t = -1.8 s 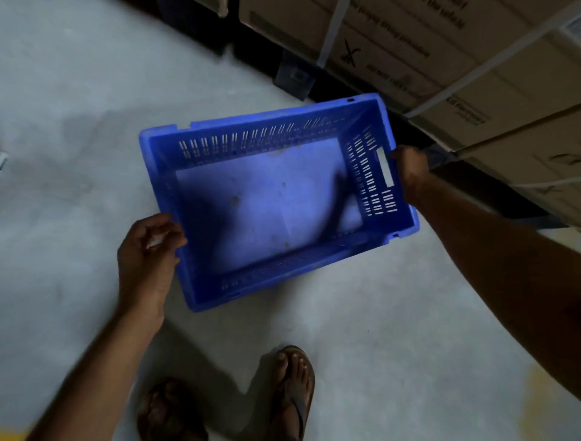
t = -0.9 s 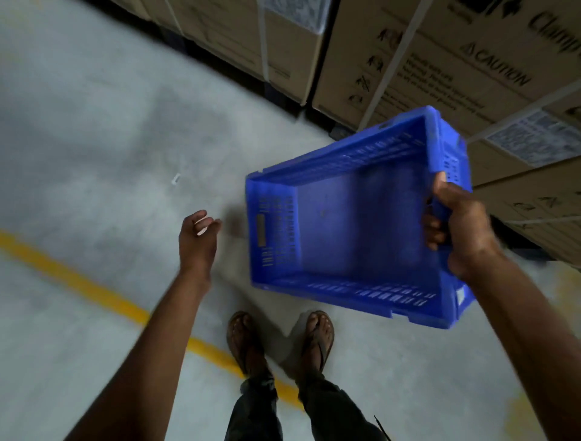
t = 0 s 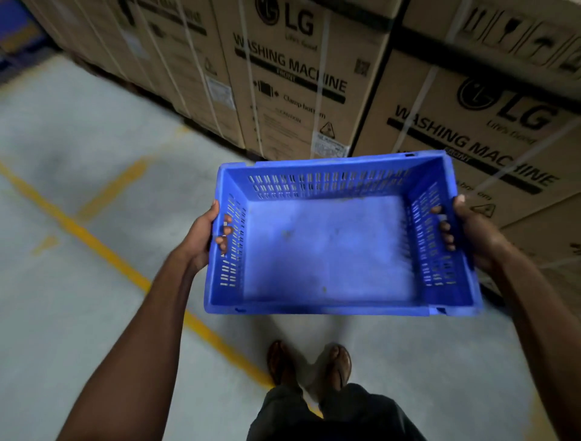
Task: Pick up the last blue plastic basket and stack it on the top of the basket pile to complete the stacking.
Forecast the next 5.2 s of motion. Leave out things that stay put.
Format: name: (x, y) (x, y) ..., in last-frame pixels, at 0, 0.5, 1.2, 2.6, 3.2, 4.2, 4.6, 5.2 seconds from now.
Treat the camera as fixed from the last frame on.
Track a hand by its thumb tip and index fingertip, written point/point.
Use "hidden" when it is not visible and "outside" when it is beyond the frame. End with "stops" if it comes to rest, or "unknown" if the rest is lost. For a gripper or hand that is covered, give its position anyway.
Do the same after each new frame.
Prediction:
blue slotted plastic basket: (338, 236) (273, 261) (248, 317) outside outside hidden hidden hidden
left hand: (219, 201)/(230, 222) (139, 213)/(154, 233) (51, 397)/(96, 388) outside unknown
right hand: (460, 196)/(436, 214) (394, 194)/(386, 214) (338, 202)/(337, 221) outside outside unknown

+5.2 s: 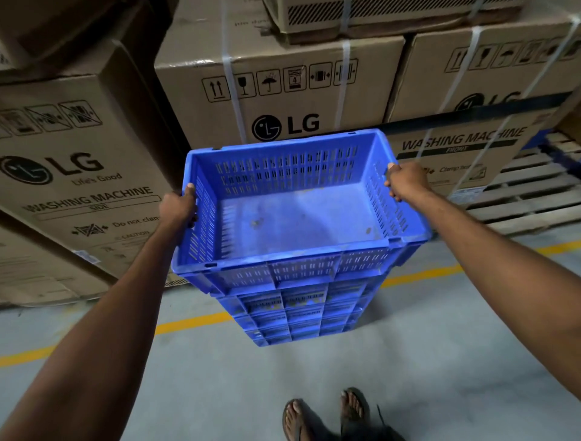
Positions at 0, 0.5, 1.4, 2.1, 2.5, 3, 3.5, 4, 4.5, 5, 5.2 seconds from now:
blue slotted plastic basket: (298, 211) (289, 208) (288, 206) (294, 210) (294, 209) (293, 216) (296, 219) (295, 219) stops
left hand: (190, 184)/(196, 202) (199, 179)/(204, 196) (199, 223)/(191, 220) (204, 229)/(198, 226) (206, 227)/(196, 227) (204, 235)/(198, 233) (203, 240)/(196, 236) (205, 243)/(194, 239) (226, 247)/(217, 247) (224, 247)/(220, 256) (228, 272)/(225, 257)
right hand: (391, 164)/(386, 178) (368, 162)/(367, 178) (374, 209)/(376, 194) (391, 207)/(390, 197) (389, 214)/(389, 209) (394, 218)/(392, 216) (398, 222)/(395, 220) (394, 223)/(400, 210) (344, 235)/(354, 232) (331, 248)/(340, 236) (345, 260)/(345, 234)

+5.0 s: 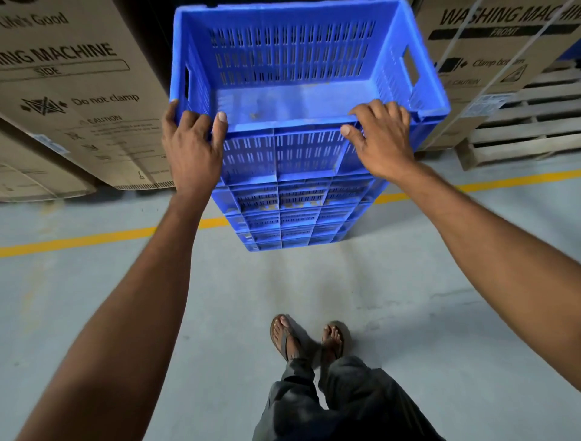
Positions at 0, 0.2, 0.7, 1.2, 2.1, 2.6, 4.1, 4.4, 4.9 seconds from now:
left hand: (215, 114)/(210, 132) (221, 147)/(216, 129) (286, 185)/(288, 176) (289, 179)/(284, 177) (312, 183)/(311, 176) (314, 181)/(308, 174) (300, 227)/(304, 222) (299, 225)/(302, 222) (295, 243)/(298, 237)
right hand: (346, 129)/(357, 118) (361, 146)/(367, 111) (349, 182)/(346, 170) (348, 174)/(347, 168) (394, 176)/(396, 167) (391, 177)/(394, 170) (339, 222)/(337, 219) (340, 219)/(341, 224) (330, 236)/(328, 233)

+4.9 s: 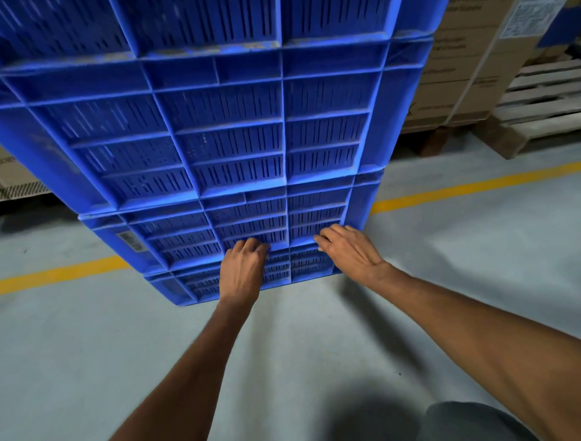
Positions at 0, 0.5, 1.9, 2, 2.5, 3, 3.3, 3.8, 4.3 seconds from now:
left hand: (258, 265)/(262, 251) (257, 263)/(263, 255) (181, 67)/(183, 47) (181, 61)/(180, 52) outside outside unknown
right hand: (329, 244)/(324, 237) (324, 251)/(326, 248) (325, 52)/(317, 34) (322, 38)/(317, 37) outside outside unknown

